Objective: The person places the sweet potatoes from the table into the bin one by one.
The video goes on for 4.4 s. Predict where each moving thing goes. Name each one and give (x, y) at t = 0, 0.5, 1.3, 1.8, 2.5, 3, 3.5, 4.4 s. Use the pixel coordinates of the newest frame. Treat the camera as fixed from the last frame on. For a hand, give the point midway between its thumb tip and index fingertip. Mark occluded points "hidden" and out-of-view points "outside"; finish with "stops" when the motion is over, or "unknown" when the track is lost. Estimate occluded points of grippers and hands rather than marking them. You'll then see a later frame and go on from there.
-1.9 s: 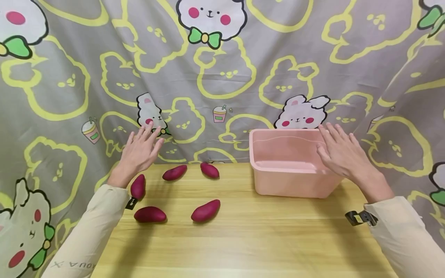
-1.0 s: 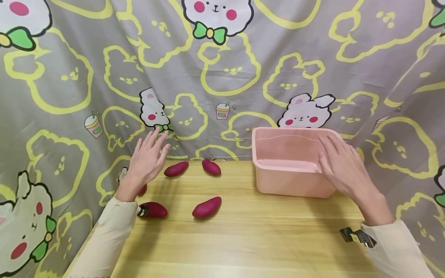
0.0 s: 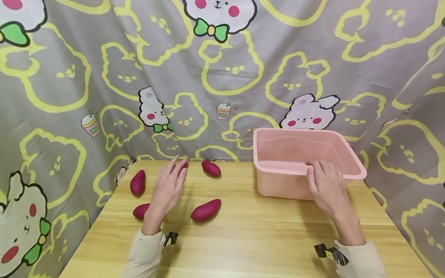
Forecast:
purple sweet potato: (207, 210) (207, 210) (207, 210) (207, 210) (210, 210) (210, 209) (210, 204) (208, 187)
left hand: (185, 166) (196, 176) (211, 189) (216, 199) (213, 211) (212, 210) (212, 205) (210, 188)

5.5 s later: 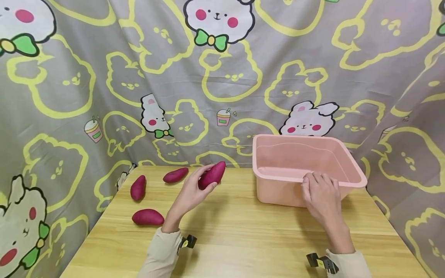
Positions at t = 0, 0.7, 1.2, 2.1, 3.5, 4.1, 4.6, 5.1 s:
purple sweet potato: (212, 175) (219, 169) (227, 167) (241, 162) (266, 159) (275, 162) (279, 167) hidden
left hand: (216, 176) (222, 168) (228, 168) (244, 164) (268, 160) (275, 163) (278, 167) (278, 169)

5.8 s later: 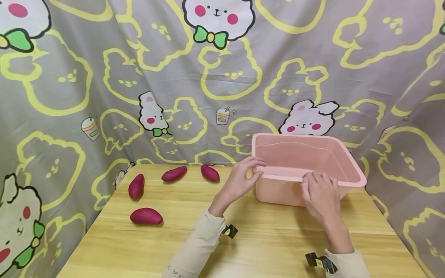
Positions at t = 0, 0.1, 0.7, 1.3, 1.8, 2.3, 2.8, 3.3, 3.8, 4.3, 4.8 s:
left hand: (266, 169) (263, 169) (244, 165) (229, 161) (223, 167) (218, 172) (214, 176) (214, 177) (215, 176) (215, 172) (214, 166)

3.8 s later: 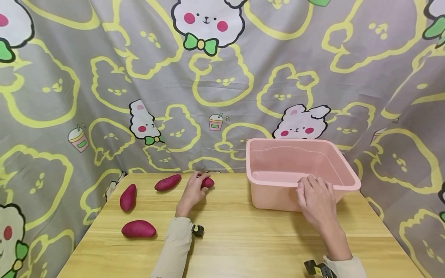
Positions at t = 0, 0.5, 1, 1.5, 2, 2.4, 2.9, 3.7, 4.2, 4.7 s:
purple sweet potato: (206, 182) (205, 180) (204, 176) (203, 173) (203, 171) (206, 169) (211, 166) (224, 165) (234, 166) (246, 166)
left hand: (209, 182) (209, 178) (208, 173) (204, 170) (204, 168) (206, 166) (213, 164) (224, 166) (233, 167) (246, 167)

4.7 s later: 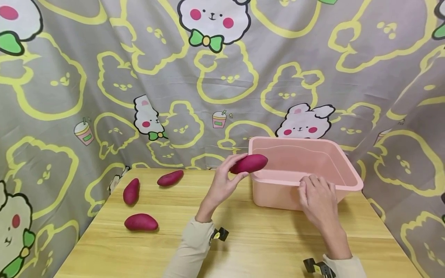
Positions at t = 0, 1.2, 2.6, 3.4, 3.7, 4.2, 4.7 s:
purple sweet potato: (249, 164) (268, 168) hidden (259, 176) stops
left hand: (249, 165) (268, 169) (271, 175) (239, 178) (229, 182) (209, 188) (199, 193)

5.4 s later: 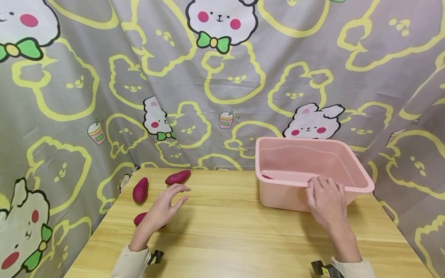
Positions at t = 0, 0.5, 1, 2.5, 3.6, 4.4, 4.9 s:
purple sweet potato: (149, 221) (149, 221) (149, 221) (152, 220) (152, 207) (155, 195) (157, 190)
left hand: (188, 196) (169, 201) (161, 212) (155, 221) (156, 207) (158, 194) (161, 189)

